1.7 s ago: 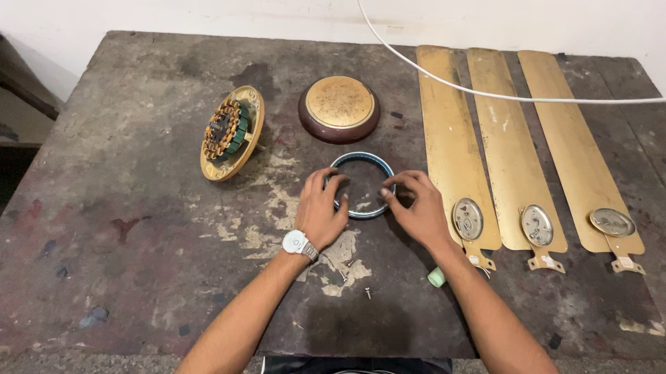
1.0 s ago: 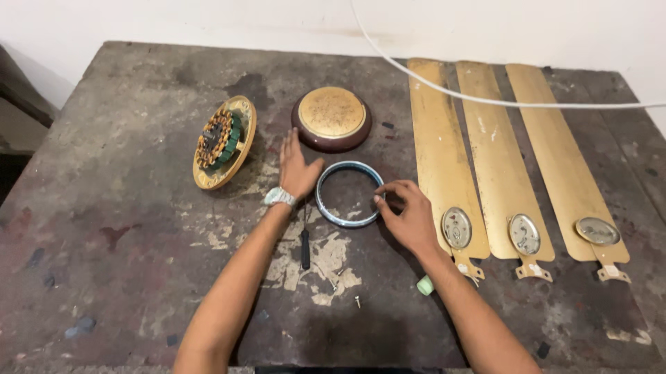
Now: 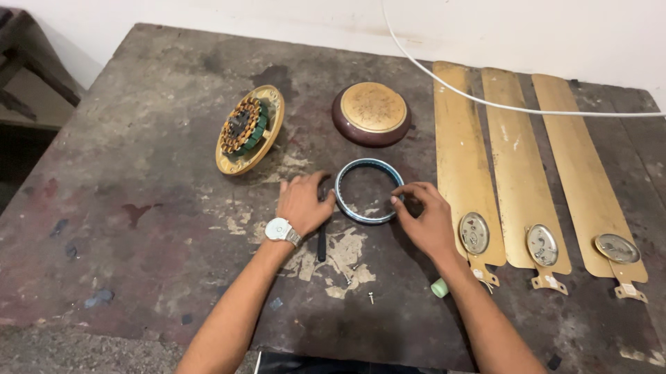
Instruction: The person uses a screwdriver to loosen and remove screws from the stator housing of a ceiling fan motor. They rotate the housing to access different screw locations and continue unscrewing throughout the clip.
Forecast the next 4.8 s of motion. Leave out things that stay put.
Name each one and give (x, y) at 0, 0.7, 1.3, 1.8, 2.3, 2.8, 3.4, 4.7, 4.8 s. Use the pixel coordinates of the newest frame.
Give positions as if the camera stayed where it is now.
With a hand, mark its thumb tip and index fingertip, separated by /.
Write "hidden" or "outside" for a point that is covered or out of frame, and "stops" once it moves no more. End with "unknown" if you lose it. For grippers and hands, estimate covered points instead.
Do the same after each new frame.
gold fan motor housing with coiled stator: (250, 130) (250, 130) (250, 130) (250, 130) (250, 130) (255, 130) (259, 136) (299, 167) (302, 166)
black-handled screwdriver: (322, 235) (323, 228) (374, 206) (375, 212) (375, 208) (332, 164) (294, 150) (355, 179) (360, 175)
left hand: (332, 194)/(325, 175) (329, 194)/(324, 172) (371, 186)/(361, 161) unknown
right hand: (394, 200)/(396, 192) (366, 216)/(369, 207) (373, 222)/(377, 192) (372, 218)/(378, 200) (368, 217)/(374, 200) (318, 168)/(315, 162) (266, 151)/(288, 122) (336, 181)/(358, 154) (341, 177)/(359, 158)

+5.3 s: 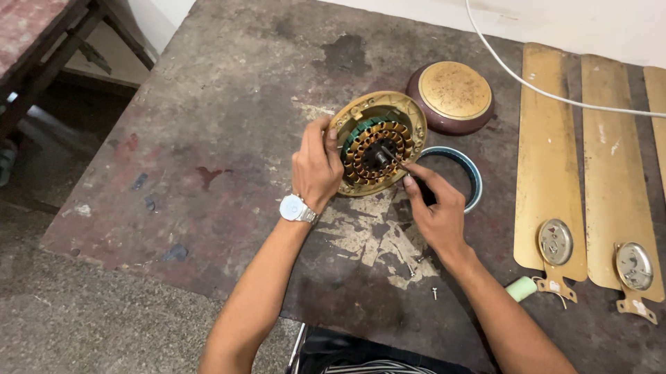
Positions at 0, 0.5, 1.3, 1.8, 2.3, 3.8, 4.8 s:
gold fan motor housing with coiled stator: (377, 144) (382, 142) (388, 142) (387, 139) (393, 134) (401, 138) (404, 132)
black-handled screwdriver: (414, 179) (416, 184) (425, 188) (430, 190) (432, 194) (425, 192) (424, 193)
left hand: (331, 130)/(327, 119) (338, 130)/(335, 121) (348, 133)/(343, 120) (346, 136)/(345, 119) (348, 146)/(363, 113) (360, 154)/(373, 125) (368, 148)/(385, 122)
right hand: (407, 179)/(410, 165) (411, 181)/(423, 175) (422, 191)/(429, 179) (431, 189)/(433, 181) (432, 191)/(433, 187) (429, 194)/(425, 190) (434, 196)/(427, 193)

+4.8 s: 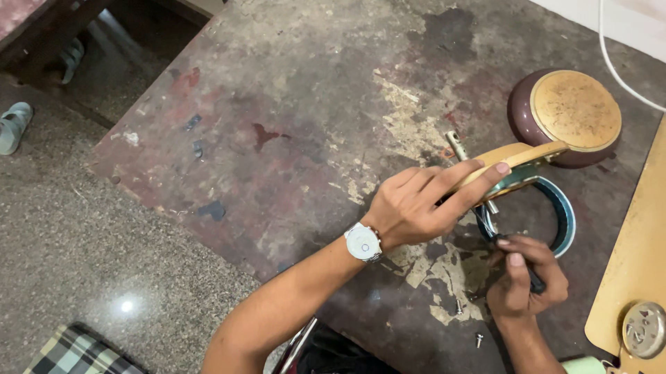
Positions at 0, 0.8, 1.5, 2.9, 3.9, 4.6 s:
gold fan motor housing with coiled stator: (508, 172) (514, 167) (519, 174) (513, 196) (511, 201) (517, 197)
black-handled screwdriver: (504, 244) (503, 249) (513, 252) (524, 252) (497, 263) (509, 263)
left hand: (459, 184)/(501, 165) (457, 185)/(503, 168) (461, 193)/(505, 171) (450, 193)/(495, 178) (449, 190)/(486, 174) (451, 190)/(486, 176)
right hand: (518, 254)/(507, 245) (519, 267)/(511, 257) (529, 277)/(519, 262) (535, 276)/(522, 261) (505, 281)/(495, 272) (518, 287)/(505, 275)

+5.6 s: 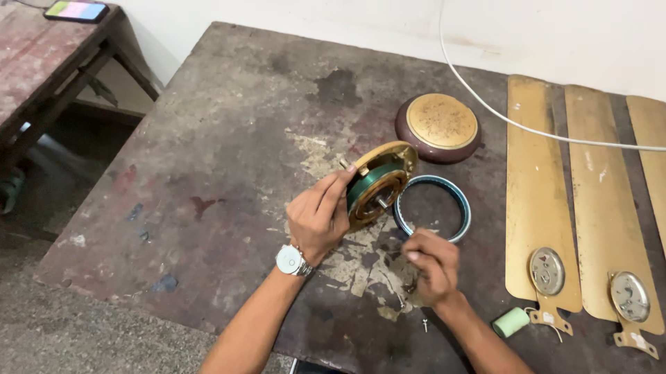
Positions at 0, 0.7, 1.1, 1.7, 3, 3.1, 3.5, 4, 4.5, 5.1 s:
black-handled screwdriver: (406, 237) (410, 239) (411, 242) (437, 242) (414, 254) (413, 255) (412, 250) stops
right hand: (422, 253)/(414, 250) (427, 257)/(419, 251) (428, 255)/(421, 251) (466, 265)/(458, 272) (425, 279)/(419, 276) (424, 278)/(417, 276) (423, 276)/(416, 274) (420, 272)/(413, 271) stops

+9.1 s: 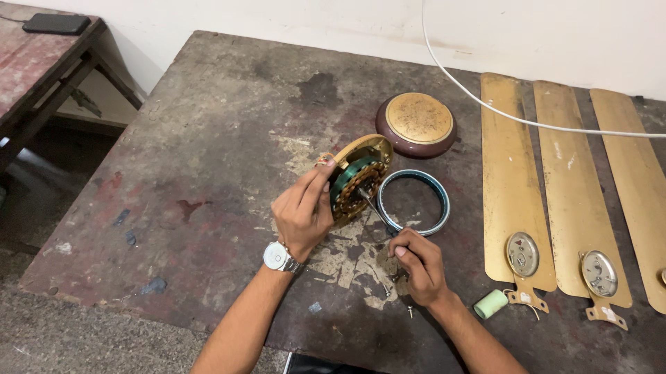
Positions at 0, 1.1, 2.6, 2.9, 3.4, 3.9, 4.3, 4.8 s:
left hand: (325, 181)/(330, 165) (324, 181)/(329, 164) (323, 183)/(328, 166) (326, 185)/(332, 167) (325, 187)/(333, 168) (335, 188)/(342, 172) stops
right hand: (401, 250)/(393, 252) (399, 254)/(391, 254) (408, 255)/(403, 259) (417, 249)/(411, 253) (425, 244)/(419, 254) (419, 244)/(414, 252) (420, 242)/(414, 252) (413, 236)/(410, 248)

